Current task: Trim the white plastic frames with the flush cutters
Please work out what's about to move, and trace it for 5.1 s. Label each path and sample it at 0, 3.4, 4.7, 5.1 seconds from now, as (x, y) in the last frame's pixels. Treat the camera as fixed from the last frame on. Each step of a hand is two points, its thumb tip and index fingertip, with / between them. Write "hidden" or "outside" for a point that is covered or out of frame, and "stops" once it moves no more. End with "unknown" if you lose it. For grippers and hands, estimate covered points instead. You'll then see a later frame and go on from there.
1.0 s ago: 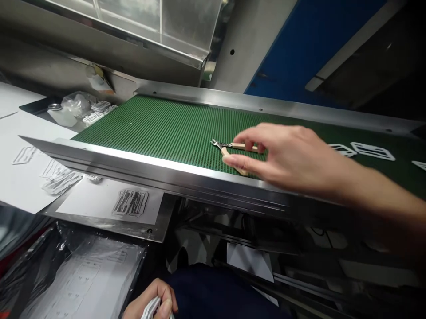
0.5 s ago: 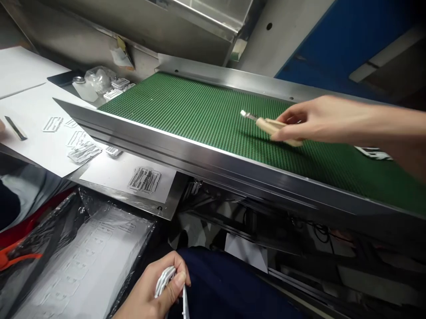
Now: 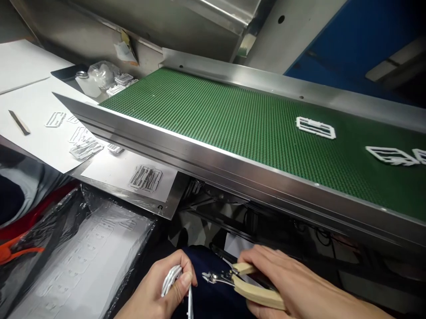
flush cutters with beige handles: hidden (224, 267) (228, 263) (226, 243)

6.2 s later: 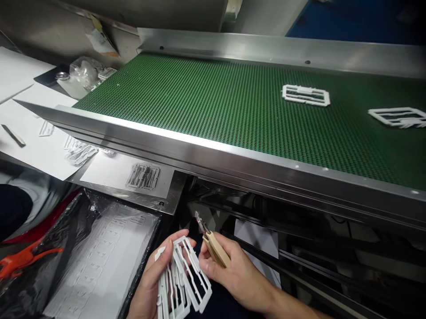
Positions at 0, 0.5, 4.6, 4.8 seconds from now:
flush cutters with beige handles: (211, 240) (209, 245) (204, 252) (203, 254)
white plastic frame: (306, 95) (306, 95) (198, 298) (198, 300)
left hand: (175, 240)/(183, 232) (169, 234)/(176, 226) unknown
right hand: (200, 262)/(207, 259) (199, 264)/(204, 260) (193, 282)/(196, 272) (198, 282)/(196, 272)

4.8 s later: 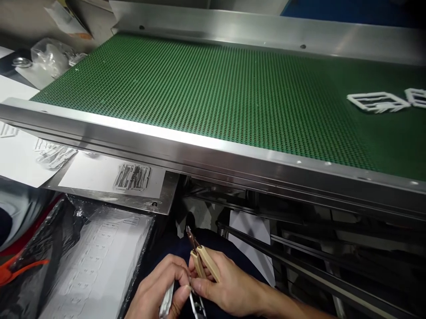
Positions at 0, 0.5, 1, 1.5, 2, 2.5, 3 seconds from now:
flush cutters with beige handles: (200, 255) (220, 273) (217, 272) (214, 268) (213, 268) (229, 240) (223, 240)
stack of white plastic frames: (166, 301) (165, 285) (170, 286) (171, 285) (171, 280) (174, 280) (173, 290)
white plastic frame: (197, 304) (197, 302) (199, 304) (200, 303) (200, 301) (197, 289) (186, 287)
left hand: (189, 282)/(187, 297) (190, 271)/(182, 289) (191, 275)/(185, 291) (194, 271)/(186, 289) (196, 268)/(187, 286) (207, 285)/(199, 277) (171, 259)/(187, 244)
right hand: (196, 286)/(194, 276) (248, 276)/(225, 257) (244, 270)/(227, 256) (240, 259)/(230, 255) (240, 259)/(234, 257) (241, 249)/(247, 251) (227, 246)/(224, 239)

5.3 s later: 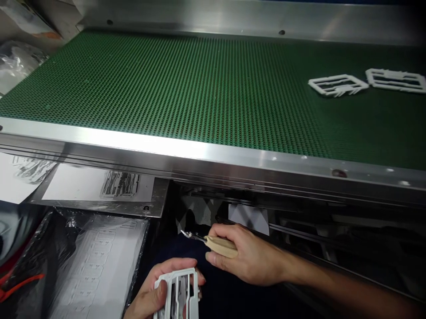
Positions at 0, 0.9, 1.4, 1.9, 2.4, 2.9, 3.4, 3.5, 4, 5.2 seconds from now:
flush cutters with beige handles: (210, 242) (197, 257) (201, 269) (206, 271) (203, 271) (202, 272) (191, 263) (192, 266) (205, 243) (126, 242)
stack of white plastic frames: (174, 298) (163, 300) (165, 298) (160, 297) (159, 297) (157, 300) (165, 300) (165, 297) (173, 280) (109, 254)
white plastic frame: (182, 293) (182, 290) (184, 272) (184, 271) (180, 268) (176, 267) (178, 262) (179, 254) (188, 268) hidden
left hand: (167, 279)/(187, 262) (164, 256)/(169, 250) (169, 254)/(171, 251) (168, 252)/(168, 254) (165, 253)/(164, 256) (164, 256)/(161, 260) (169, 251)/(165, 253) (162, 248)/(165, 243) (146, 246)/(167, 236) (86, 238)/(101, 228)
right hand: (210, 261)/(218, 254) (195, 282)/(198, 270) (197, 293)/(198, 283) (211, 288)/(209, 261) (208, 287)/(206, 264) (205, 282)/(213, 278) (194, 280)/(196, 267) (199, 271)/(197, 268) (192, 265)/(200, 258) (123, 260)/(128, 246)

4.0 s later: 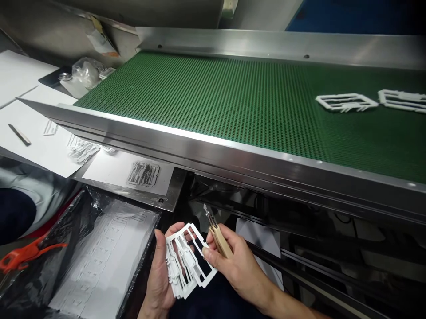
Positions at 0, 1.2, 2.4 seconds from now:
flush cutters with beige handles: (216, 233) (143, 224) (176, 211)
stack of white plastic frames: (182, 264) (129, 231) (99, 163)
left hand: (162, 228)/(180, 224) (115, 212)/(125, 208) (107, 159)/(104, 158)
right hand: (203, 249)/(211, 246) (139, 239)/(144, 227) (173, 214)/(174, 203)

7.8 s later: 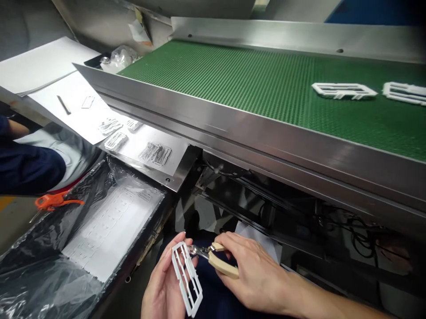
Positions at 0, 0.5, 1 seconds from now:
flush cutters with beige handles: (213, 257) (159, 280) (130, 285)
white plastic frame: (187, 277) (134, 274) (102, 276)
left hand: (172, 249)/(180, 235) (116, 257)/(124, 247) (86, 260)/(97, 252)
right hand: (222, 268)/(220, 261) (171, 303)/(164, 269) (140, 302)/(138, 295)

